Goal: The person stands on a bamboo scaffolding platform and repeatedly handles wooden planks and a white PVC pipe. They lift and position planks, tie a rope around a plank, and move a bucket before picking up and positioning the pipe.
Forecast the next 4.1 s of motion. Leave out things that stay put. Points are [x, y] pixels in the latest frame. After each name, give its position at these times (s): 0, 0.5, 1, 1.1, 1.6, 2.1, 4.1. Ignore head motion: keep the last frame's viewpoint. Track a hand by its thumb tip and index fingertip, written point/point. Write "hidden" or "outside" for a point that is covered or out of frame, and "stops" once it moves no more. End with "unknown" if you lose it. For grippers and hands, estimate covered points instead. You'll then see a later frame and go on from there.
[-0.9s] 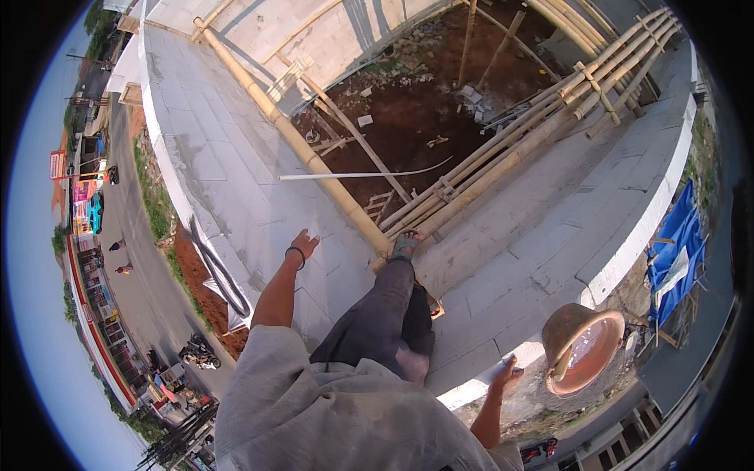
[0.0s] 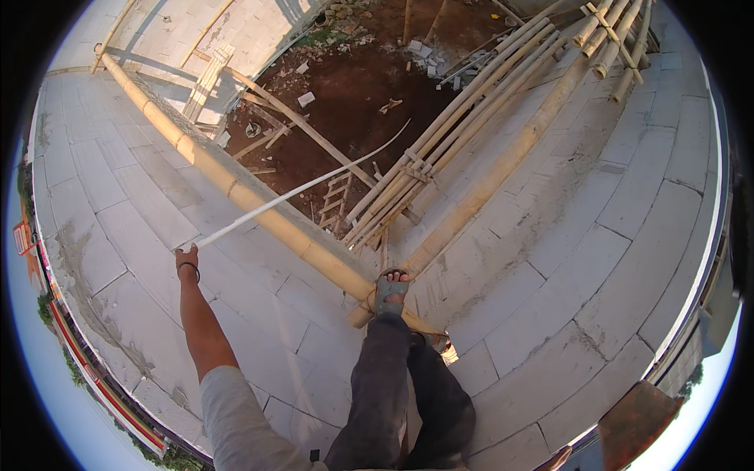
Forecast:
long white PVC pipe: [309, 185] [371, 188] [532, 282] [599, 406] hidden hidden hidden
left hand: [194, 243]/[179, 249] [288, 256]/[280, 253] unknown
right hand: [564, 443]/[567, 442] [557, 437]/[557, 435] [550, 417]/[555, 418] [551, 416]/[555, 417] [552, 414]/[553, 414] [498, 465]/[495, 447] unknown

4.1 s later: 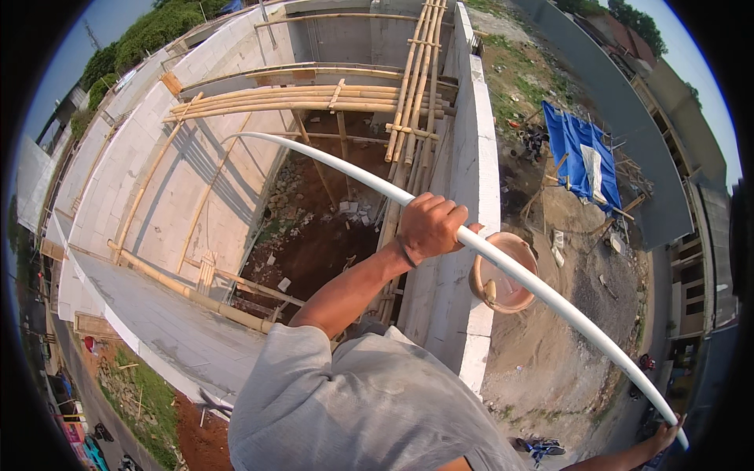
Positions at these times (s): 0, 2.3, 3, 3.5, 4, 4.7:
long white PVC pipe: [395, 192] [560, 463] [578, 425] [542, 368] [509, 393] [478, 378]
left hand: [474, 224]/[447, 225] [526, 379]/[539, 378] [509, 392]/[526, 375] [543, 387]/[538, 382] [499, 383]/[502, 379] [350, 326]/[339, 327]

